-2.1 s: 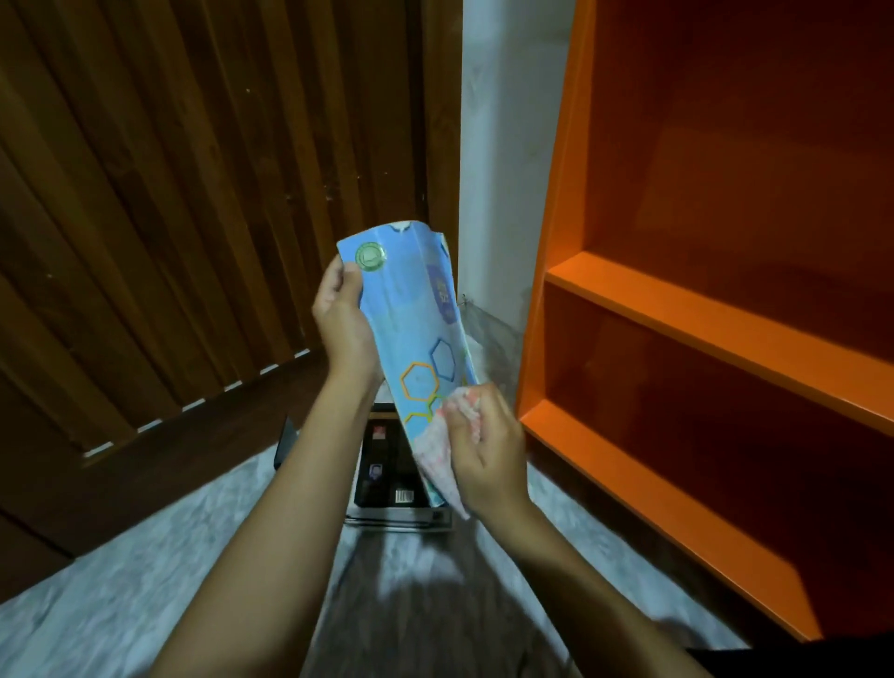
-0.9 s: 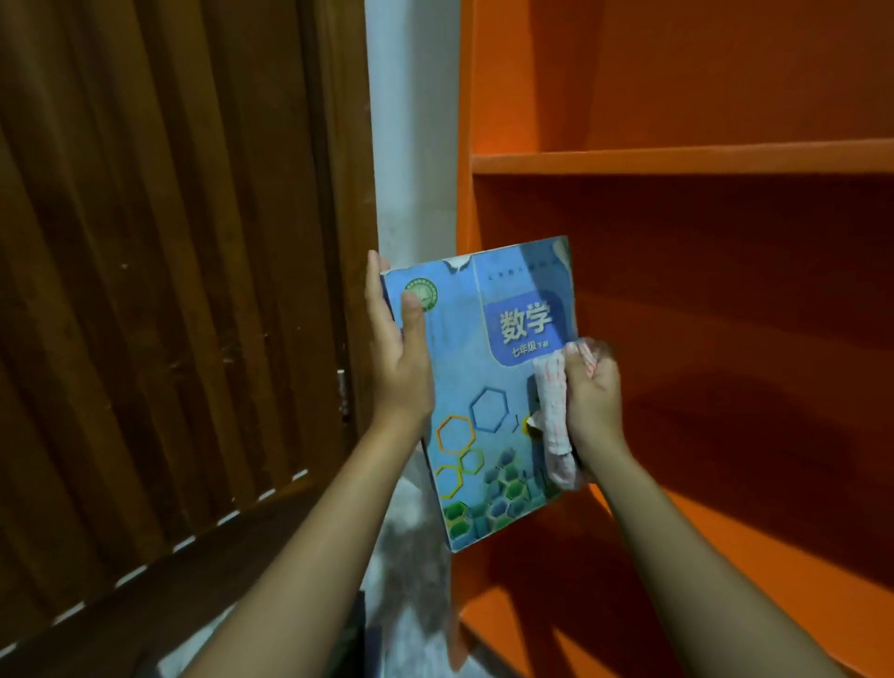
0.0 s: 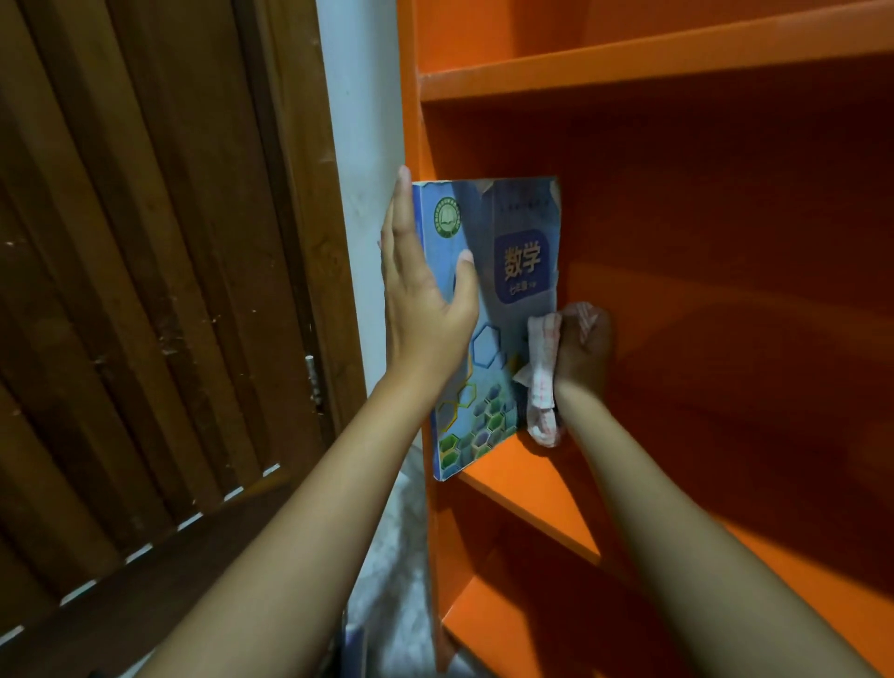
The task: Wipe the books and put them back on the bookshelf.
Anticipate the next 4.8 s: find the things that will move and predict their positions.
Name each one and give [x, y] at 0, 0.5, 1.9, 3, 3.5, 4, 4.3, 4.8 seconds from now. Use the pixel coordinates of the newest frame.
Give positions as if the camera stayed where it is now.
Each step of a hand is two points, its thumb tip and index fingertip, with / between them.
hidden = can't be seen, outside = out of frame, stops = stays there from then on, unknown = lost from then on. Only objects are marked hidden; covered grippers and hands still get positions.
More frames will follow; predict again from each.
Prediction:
white and pink checked cloth: [545, 375] [579, 364] outside outside outside [270, 593] [233, 382] [358, 484]
black Cyber Law book: hidden hidden outside [214, 661] [183, 635] [146, 665] outside outside
left hand: [458, 251]/[394, 181] [445, 238]/[412, 152] outside [164, 621]/[153, 579] [114, 610]/[108, 561] [59, 594]/[54, 513] [96, 597]/[73, 493] [83, 583]/[64, 491]
right hand: [564, 313]/[566, 312] [607, 288]/[602, 296] [305, 656]/[298, 654] [280, 599]/[284, 614] outside/[224, 626] [257, 584]/[273, 508] [192, 410]/[223, 366] [350, 472]/[373, 444]

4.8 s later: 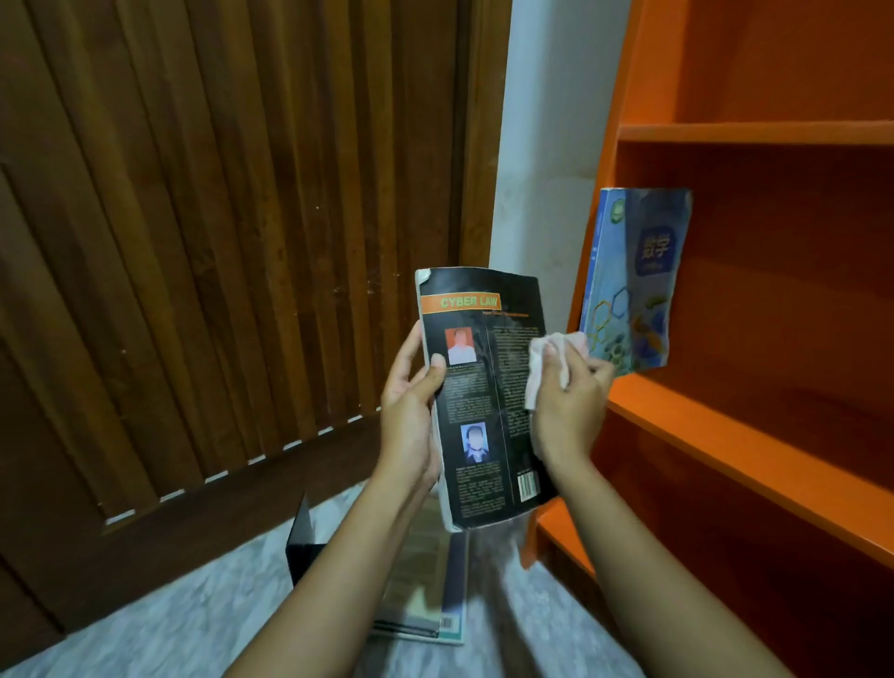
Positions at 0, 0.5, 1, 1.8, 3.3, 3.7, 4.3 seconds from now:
white and pink checked cloth: [548, 359] [461, 430] [528, 418] [517, 442] [522, 398] [550, 394] [589, 387]
black Cyber Law book: [489, 396] [466, 341] [467, 364] [461, 406] [491, 397] [505, 377] [523, 348]
left hand: [446, 360]/[433, 322] [416, 337]/[401, 306] [408, 338]/[396, 293] [445, 376]/[444, 327] [425, 320]/[416, 292] unknown
right hand: [549, 347]/[555, 341] [444, 453]/[446, 416] [503, 414]/[543, 364] [486, 431]/[513, 396] [531, 377]/[531, 351] unknown

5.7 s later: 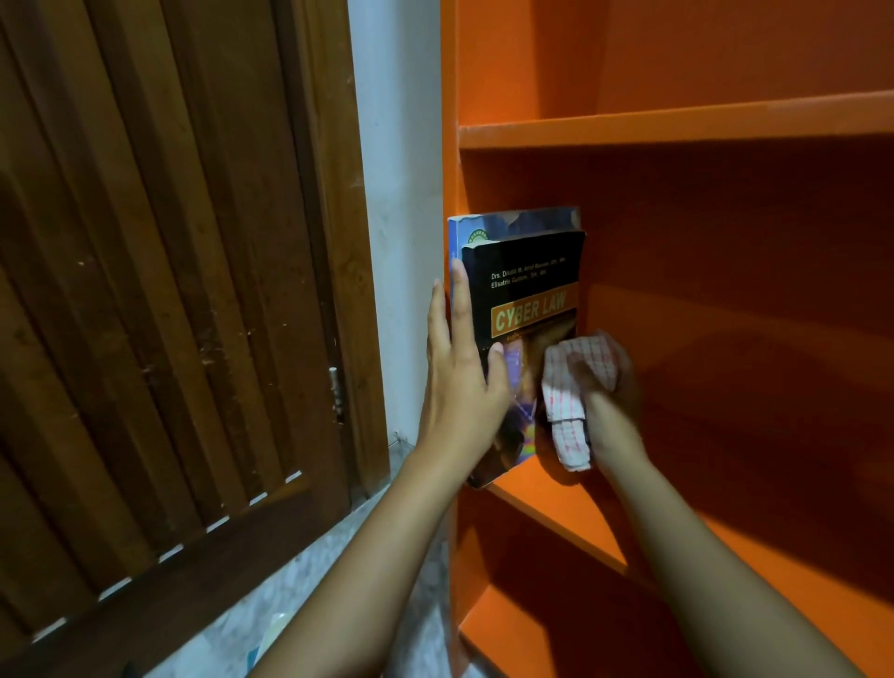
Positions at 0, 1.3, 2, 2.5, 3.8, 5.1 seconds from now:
white and pink checked cloth: [568, 398] outside outside [327, 653] [312, 652] outside
black Cyber Law book: [522, 350] hidden hidden hidden [516, 369] [516, 369]
cream Kompilasi Hukum Telematika book: hidden outside outside outside [147, 643] outside
left hand: [496, 337]/[453, 258] outside outside outside/[210, 655] [145, 605]/[123, 536] [262, 551]/[246, 457]
right hand: [569, 360]/[592, 333] outside outside [333, 599]/[340, 598] [305, 617]/[328, 597] [280, 663]/[342, 554]

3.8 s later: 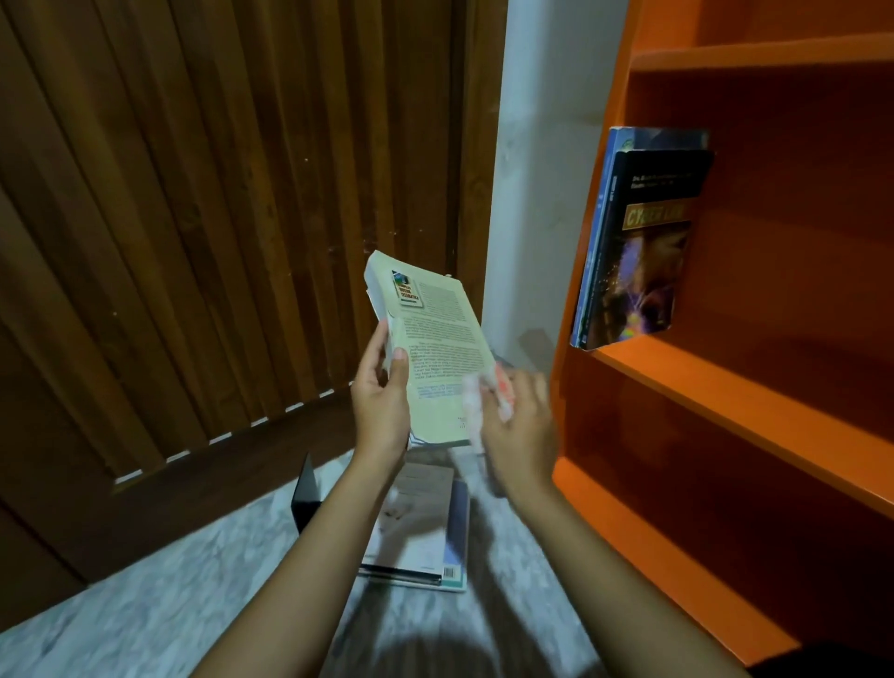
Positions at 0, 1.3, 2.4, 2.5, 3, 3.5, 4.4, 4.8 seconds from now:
white and pink checked cloth: [485, 405] [503, 422] [443, 328] [461, 294] [522, 330] [480, 425] [703, 320] [695, 292]
cream Kompilasi Hukum Telematika book: [430, 350] [451, 378] [442, 414] [454, 400] [446, 352] [437, 335] [663, 276] [657, 266]
left hand: [402, 352]/[386, 316] [476, 326]/[466, 274] [391, 297]/[379, 257] [397, 287]/[384, 250] [382, 251]/[370, 225] [373, 250]/[360, 234] [657, 189]/[656, 142] [662, 201]/[628, 140]
right hand: [484, 382]/[493, 380] [468, 404]/[504, 356] [446, 280]/[456, 267] [462, 258]/[474, 249] [526, 299]/[535, 303] [474, 404]/[466, 387] [701, 274]/[702, 262] [690, 252]/[691, 242]

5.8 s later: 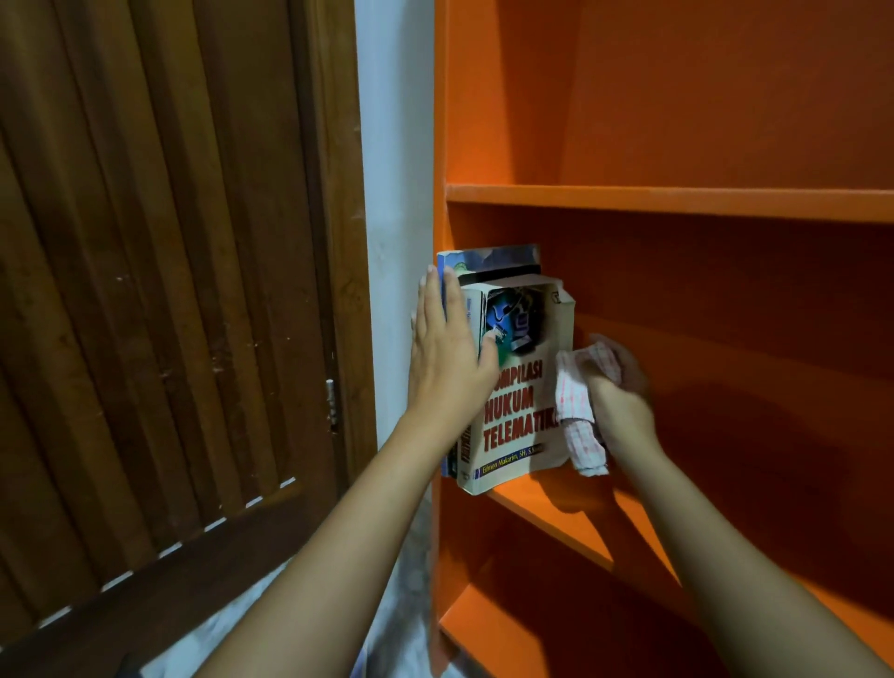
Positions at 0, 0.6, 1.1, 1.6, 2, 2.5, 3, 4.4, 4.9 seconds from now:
white and pink checked cloth: [580, 405] [348, 548] outside outside outside outside [350, 624] [327, 484] [328, 510]
white book with veiled woman on cover: outside outside outside outside outside [248, 654] [233, 596] [72, 526] [69, 521]
left hand: [492, 328]/[445, 263] [292, 476]/[294, 461] outside outside outside [212, 661]/[215, 631] [204, 582]/[198, 544] [143, 505]/[114, 465] [100, 509]/[79, 463]
right hand: [581, 358]/[587, 343] [322, 511]/[322, 506] outside outside outside [335, 668]/[331, 669] [340, 617]/[364, 563] [316, 493]/[331, 444] [320, 487]/[344, 437]

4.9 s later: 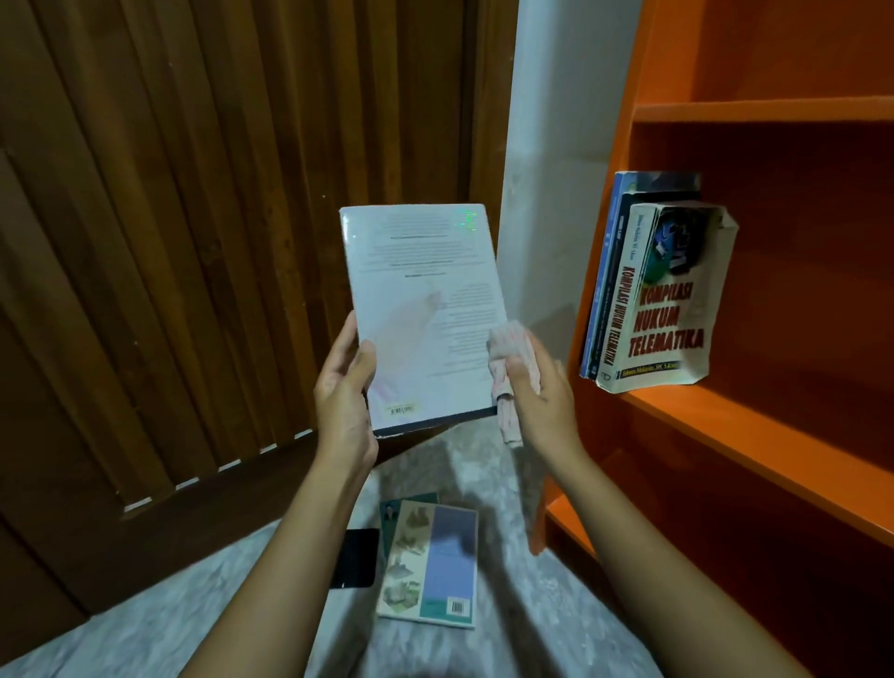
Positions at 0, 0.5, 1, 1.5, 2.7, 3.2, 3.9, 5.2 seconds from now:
white and pink checked cloth: [510, 375] [538, 388] [514, 398] [482, 421] [503, 254] [513, 361] [508, 407] [759, 270]
white book with veiled woman on cover: [425, 317] [473, 317] [458, 341] [454, 368] [479, 391] [452, 372] [416, 343] [685, 297]
left hand: [374, 343]/[360, 311] [400, 333]/[388, 290] [491, 315]/[447, 265] [468, 316]/[417, 249] [402, 296]/[387, 259] [367, 299]/[349, 272] [312, 297]/[290, 272] [692, 258]/[651, 193]
right hand: [509, 355]/[521, 324] [504, 389]/[530, 345] [485, 401]/[527, 346] [470, 442]/[491, 379] [511, 252]/[515, 222] [511, 351]/[521, 324] [499, 411]/[507, 375] [761, 254]/[798, 236]

